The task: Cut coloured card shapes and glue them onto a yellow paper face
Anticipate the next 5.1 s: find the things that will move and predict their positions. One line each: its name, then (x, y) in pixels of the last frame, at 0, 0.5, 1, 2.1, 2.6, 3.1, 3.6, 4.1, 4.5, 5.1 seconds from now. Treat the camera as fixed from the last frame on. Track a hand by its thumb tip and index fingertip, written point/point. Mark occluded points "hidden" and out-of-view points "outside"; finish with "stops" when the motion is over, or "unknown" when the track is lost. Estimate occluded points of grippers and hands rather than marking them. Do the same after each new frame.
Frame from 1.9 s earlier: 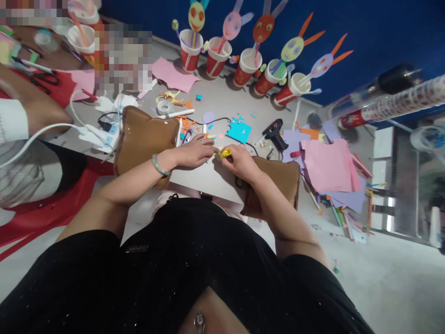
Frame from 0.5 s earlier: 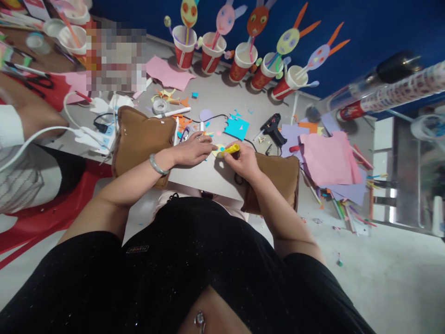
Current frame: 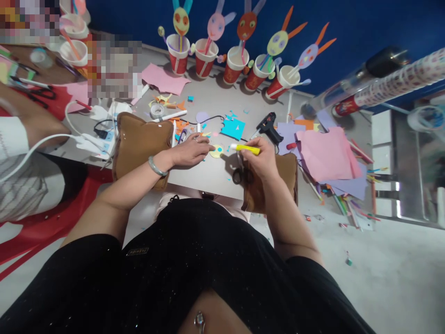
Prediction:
yellow glue stick: (245, 148) (258, 136) (256, 120) stops
blue card sheet: (233, 128) (233, 128) (251, 107) stops
left hand: (204, 155)/(214, 154) (209, 149)/(209, 154) (211, 151)/(210, 154) (214, 154)/(213, 153) (214, 173)/(213, 162) stops
right hand: (239, 150)/(244, 147) (250, 138)/(256, 132) (250, 121)/(255, 117) (222, 153)/(225, 155) (215, 153)/(221, 156) (217, 154)/(219, 157) (216, 155)/(218, 158) (219, 155)/(220, 158) (219, 166)/(217, 162) (218, 164)/(217, 158)

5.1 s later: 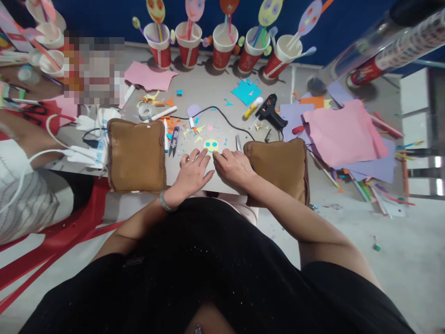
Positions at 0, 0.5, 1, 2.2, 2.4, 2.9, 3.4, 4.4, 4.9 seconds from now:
blue card sheet: (246, 92) (246, 92) (246, 92) (246, 92) (246, 92) (241, 93) (213, 102) (183, 143) (185, 143)
left hand: (213, 170)/(210, 158) (213, 170)/(211, 153) (212, 170)/(211, 155) (214, 170)/(211, 153) (214, 171)/(212, 153) (212, 170)/(212, 156) (212, 170)/(211, 156) (177, 145)/(177, 144) (175, 142)/(179, 147)
right hand: (216, 160)/(214, 153) (215, 159)/(215, 155) (216, 161)/(215, 156) (266, 86)/(264, 86) (257, 84)/(259, 81) (242, 93)/(246, 88) (211, 100)/(218, 97) (194, 133)/(192, 128) (236, 151)/(234, 144)

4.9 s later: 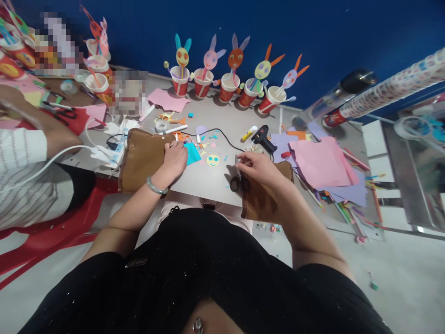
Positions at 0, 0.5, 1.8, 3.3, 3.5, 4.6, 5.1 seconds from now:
small pink card piece: hidden hidden (221, 146) (222, 146) (221, 147) (215, 134) (214, 132)
left hand: (184, 152)/(185, 157) (184, 153)/(184, 157) (222, 147)/(221, 141) (222, 149)/(219, 151) (220, 149)/(218, 152) (216, 135)/(214, 138) (216, 133)/(213, 138)
right hand: (235, 165)/(234, 160) (242, 178)/(241, 173) (221, 150)/(220, 149) (222, 144)/(225, 149) (221, 144)/(224, 149) (240, 183)/(246, 183) (247, 179)/(252, 177)

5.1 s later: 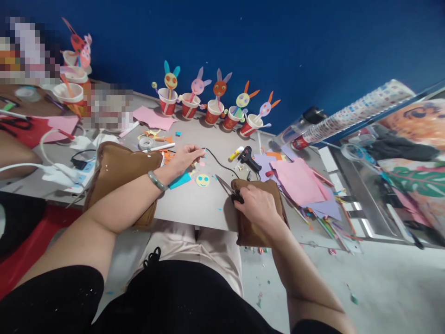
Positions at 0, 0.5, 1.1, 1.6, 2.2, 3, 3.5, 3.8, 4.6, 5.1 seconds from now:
black-handled scissors: (231, 191) (237, 164) (233, 162) (229, 163) (215, 173) stops
small pink card piece: (204, 150) (204, 151) (213, 163) (215, 166) (211, 158) stops
left hand: (205, 152)/(202, 156) (206, 150)/(202, 156) (216, 164)/(211, 166) (218, 164)/(212, 169) (215, 156)/(209, 159) (217, 157)/(210, 161) (216, 156)/(211, 160) stops
right hand: (238, 199)/(242, 197) (239, 172)/(242, 175) (220, 170)/(223, 171) (216, 171)/(222, 175) (205, 184)/(217, 182) (205, 182)/(220, 183) (206, 183)/(221, 185) (209, 183)/(224, 184) stops

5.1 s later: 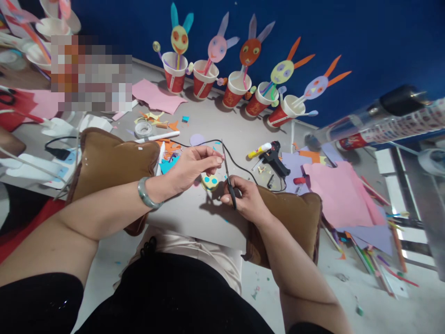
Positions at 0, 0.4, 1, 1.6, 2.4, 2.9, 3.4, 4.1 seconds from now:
black-handled scissors: (229, 179) (230, 179) (229, 180) (248, 170) (230, 179) (230, 179) (246, 171) (247, 170)
small pink card piece: (222, 160) (218, 158) (220, 161) (223, 173) (222, 160) (222, 161) (225, 170) (228, 180)
left hand: (225, 159)/(219, 161) (220, 158)/(216, 161) (221, 160)/(216, 164) (227, 169)/(220, 171) (222, 158)/(216, 165) (224, 158)/(216, 164) (229, 165)/(220, 171) (229, 177)/(225, 182)
right hand: (215, 196)/(234, 196) (219, 198)/(235, 196) (218, 200)/(235, 198) (231, 183)/(236, 186) (217, 193)/(233, 195) (218, 192)/(233, 195) (228, 184)/(235, 186) (226, 182)/(235, 186)

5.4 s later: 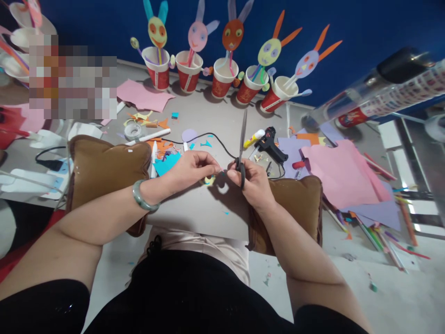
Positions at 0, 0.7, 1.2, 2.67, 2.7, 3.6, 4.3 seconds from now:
black-handled scissors: (241, 159) (230, 163) (237, 162) (223, 158) stops
small pink card piece: (220, 170) (212, 155) (210, 158) (211, 178) (211, 178) (207, 181) (206, 180)
left hand: (221, 169)/(216, 172) (217, 154)/(209, 159) (212, 156)/(208, 161) (204, 154)/(202, 157) (204, 155)/(202, 158) (192, 183)/(194, 191) (192, 183)/(195, 192)
right hand: (223, 170)/(232, 173) (216, 175)/(234, 180) (239, 168)/(247, 170) (212, 177)/(213, 182) (211, 177)/(212, 183) (208, 183)/(211, 184) (208, 180)/(211, 183)

